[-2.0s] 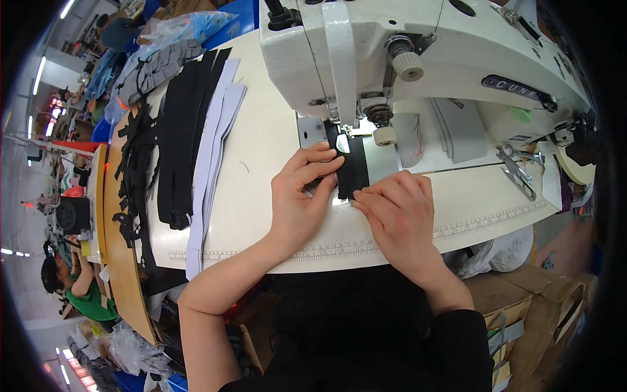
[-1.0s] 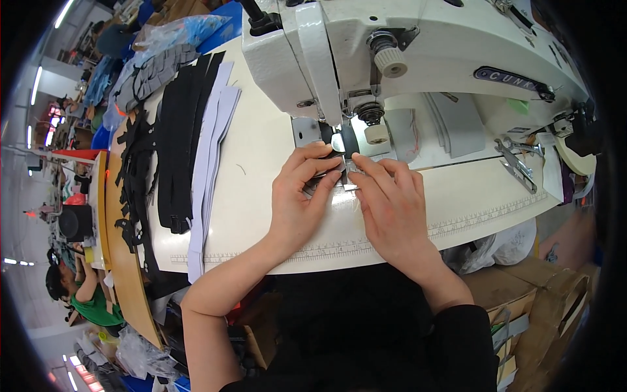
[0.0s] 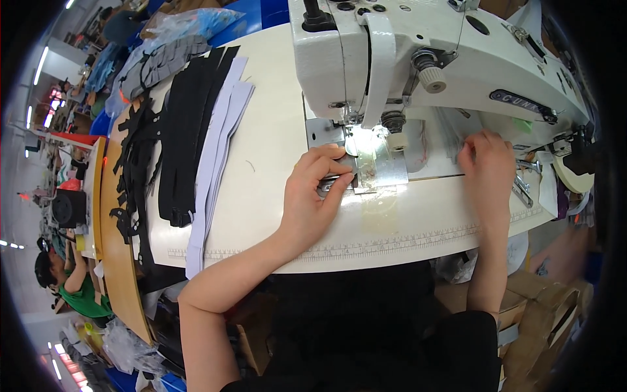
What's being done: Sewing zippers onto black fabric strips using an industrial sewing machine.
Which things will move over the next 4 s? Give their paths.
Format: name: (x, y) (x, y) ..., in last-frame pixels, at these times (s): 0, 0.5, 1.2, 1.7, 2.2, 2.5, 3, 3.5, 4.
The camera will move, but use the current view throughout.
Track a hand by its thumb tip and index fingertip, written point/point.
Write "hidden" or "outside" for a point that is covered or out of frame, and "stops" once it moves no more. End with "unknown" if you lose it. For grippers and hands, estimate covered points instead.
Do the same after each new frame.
grey fabric strip: (464, 127) (428, 174) (374, 254) (377, 256) (380, 256) (364, 260) (341, 273) (330, 317) (379, 299)
black zipper with metal sliders: hidden hidden hidden (136, 168) (124, 183) (175, 189) (218, 203) (310, 235) (379, 277)
left hand: (346, 179)/(345, 173) (400, 205)/(405, 204) (389, 212)/(379, 194) (144, 162)/(131, 173) (119, 175)/(116, 172) (165, 163)/(173, 153) (200, 158)/(270, 189) (270, 175)/(336, 193) (366, 281)/(374, 276)
right hand: (469, 147)/(471, 144) (422, 245)/(428, 236) (400, 197)/(403, 189) (403, 183)/(409, 185) (409, 181)/(413, 182) (402, 193)/(401, 196) (371, 222)/(376, 221) (331, 303)/(333, 297) (414, 264)/(417, 261)

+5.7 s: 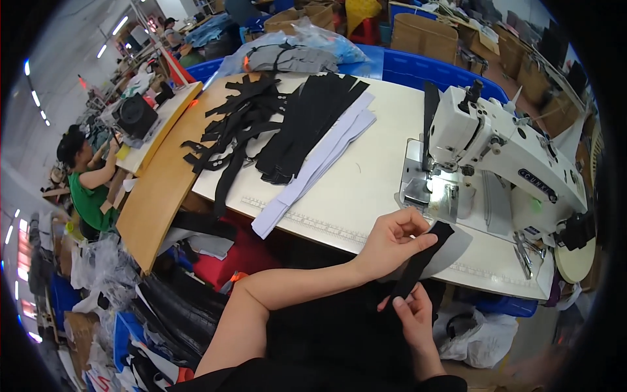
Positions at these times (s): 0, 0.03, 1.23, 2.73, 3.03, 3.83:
grey fabric strip: (446, 255) (447, 255) (449, 262) (439, 242) (438, 249) (442, 248)
black zipper with metal sliders: (413, 269) (413, 270) (430, 258) (428, 243) (427, 249) (430, 251)
left hand: (431, 241)/(429, 235) (430, 241)/(428, 235) (430, 241)/(434, 234) (418, 228)/(425, 222) (418, 208)/(424, 201) (388, 140)/(384, 128)
right hand: (391, 300)/(393, 283) (390, 303)/(393, 286) (447, 238)/(455, 236) (433, 186)/(440, 193) (431, 188)/(440, 194) (441, 193)/(466, 192)

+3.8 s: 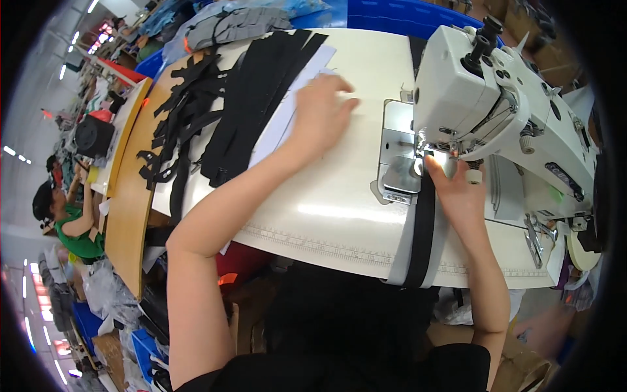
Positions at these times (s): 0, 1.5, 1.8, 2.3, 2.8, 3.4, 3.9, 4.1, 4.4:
grey fabric strip: (436, 240) (441, 192) stops
black fabric strip: hidden (357, 197) (355, 232) (388, 248) (394, 262) (394, 261) (393, 251) stops
left hand: (355, 106)/(348, 90) (339, 195)/(326, 210) (360, 153)/(360, 153) (400, 213)/(399, 215) (407, 226)/(411, 220) (409, 208)/(413, 202) (394, 165)/(393, 153) (393, 190)/(404, 178) (391, 193)/(406, 179)
right hand: (432, 165)/(464, 161) (348, 246)/(350, 222) (350, 308)/(345, 292) (409, 246)/(425, 233) (418, 235)/(425, 226) (410, 227)/(412, 234) (407, 199)/(409, 200) (409, 206)/(415, 207) (411, 198)/(423, 196)

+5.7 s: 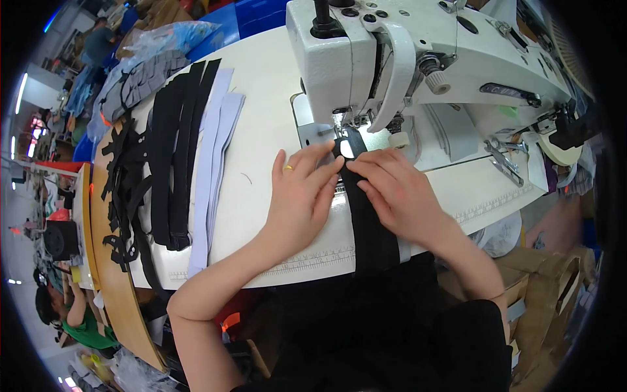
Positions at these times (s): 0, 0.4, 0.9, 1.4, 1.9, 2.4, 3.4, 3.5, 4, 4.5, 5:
grey fabric strip: (404, 247) (401, 239) (399, 239) (398, 240) (395, 241) (395, 242) (390, 213) (390, 213) (390, 213) (390, 213) (395, 239)
black zipper with metal sliders: (388, 243) (388, 232) (390, 229) (390, 229) (390, 230) (388, 236) (386, 229) (379, 223) (377, 242) (373, 252) (376, 261)
black fabric strip: (365, 230) (364, 224) (361, 223) (358, 224) (358, 225) (355, 232) (355, 212) (357, 219) (332, 252) (344, 234) (356, 254)
left hand: (333, 182)/(339, 161) (329, 148)/(325, 142) (330, 145)/(323, 147) (325, 140)/(318, 143) (351, 191)/(338, 156) (353, 189)/(331, 148) (353, 227)/(333, 210) (365, 240)/(342, 227) (318, 275)/(331, 251) (359, 276)/(350, 257) (381, 298)/(378, 301)
right hand: (367, 185)/(355, 166) (375, 189)/(357, 172) (372, 190)/(357, 173) (372, 189)/(356, 170) (371, 189)/(355, 169) (371, 189)/(355, 168) (390, 269)/(401, 264) (381, 266)/(397, 257) (377, 294)/(384, 292) (368, 297)/(376, 296) (375, 326)/(383, 327)

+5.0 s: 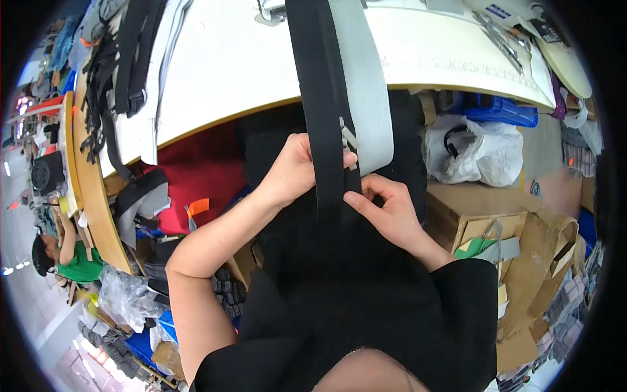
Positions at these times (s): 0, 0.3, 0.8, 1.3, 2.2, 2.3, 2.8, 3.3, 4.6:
grey fabric strip: (370, 93) (371, 108) (372, 105) (366, 87) (360, 67) (358, 64) (356, 50) (348, 21) outside
black zipper with metal sliders: (337, 93) (346, 116) (350, 111) (343, 94) (335, 63) (332, 60) (324, 42) (316, 11) outside
black fabric strip: (316, 93) (321, 116) (321, 108) (304, 90) (309, 61) (308, 59) (306, 56) (306, 42) (303, 22)
left hand: (350, 152)/(347, 159) (364, 197)/(360, 175) (364, 196)/(359, 172) (286, 93)/(275, 66) (292, 24)/(300, 10) (290, 27)/(303, 11) (291, 22)/(303, 2) (293, 23)/(298, 6) (294, 25)/(302, 2)
right hand: (346, 198)/(356, 203) (356, 222)/(372, 224) (364, 222)/(359, 216) (359, 226)/(356, 221) (357, 225)/(350, 218) (357, 225)/(350, 218) (349, 209)/(344, 201) (339, 173)/(335, 163) (326, 80)/(324, 68)

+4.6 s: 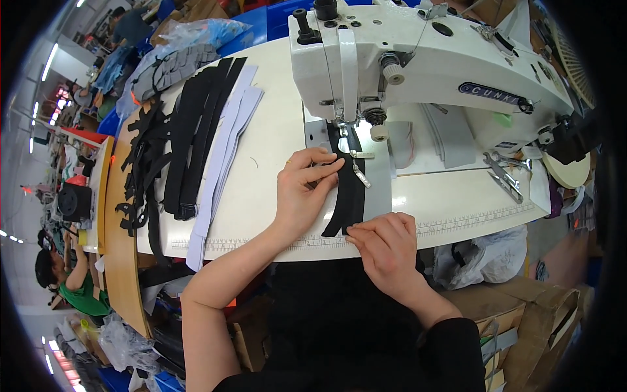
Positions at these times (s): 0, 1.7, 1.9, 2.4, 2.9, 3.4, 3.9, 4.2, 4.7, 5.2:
grey fabric strip: (378, 157) (377, 150) (372, 137) (353, 101) (331, 64) (307, 30) (307, 30) (307, 30) (307, 30) hidden
black zipper with metal sliders: (357, 167) (356, 148) (354, 136) (337, 106) (318, 76) (297, 48) (297, 48) (297, 48) (297, 48) hidden
black fabric strip: (342, 176) (337, 142) (336, 134) (324, 108) (310, 81) (296, 55) (296, 55) (296, 55) (296, 55) hidden
grey fabric strip: (455, 137) (455, 137) (455, 137) (452, 130) (450, 145) (354, 263) (364, 247) (367, 247) (327, 256) (380, 274)
black zipper with metal sliders: hidden hidden hidden hidden hidden hidden (145, 213) (142, 183) (219, 270) (348, 277)
left hand: (334, 178)/(343, 159) (336, 178)/(341, 159) (339, 180)/(342, 162) (344, 180)/(345, 165) (360, 212)/(370, 205) (382, 222)/(388, 208) (328, 198)/(334, 185) (155, 174)/(150, 170) (241, 242)/(236, 235) (359, 243)/(352, 236)
right hand: (355, 240)/(354, 232) (372, 204)/(360, 188) (371, 205)/(360, 190) (457, 153)/(456, 147) (441, 182)/(446, 176) (366, 319)/(363, 313) (389, 185)/(390, 181) (386, 189)/(389, 185) (348, 209)/(352, 208) (372, 239)/(379, 212)

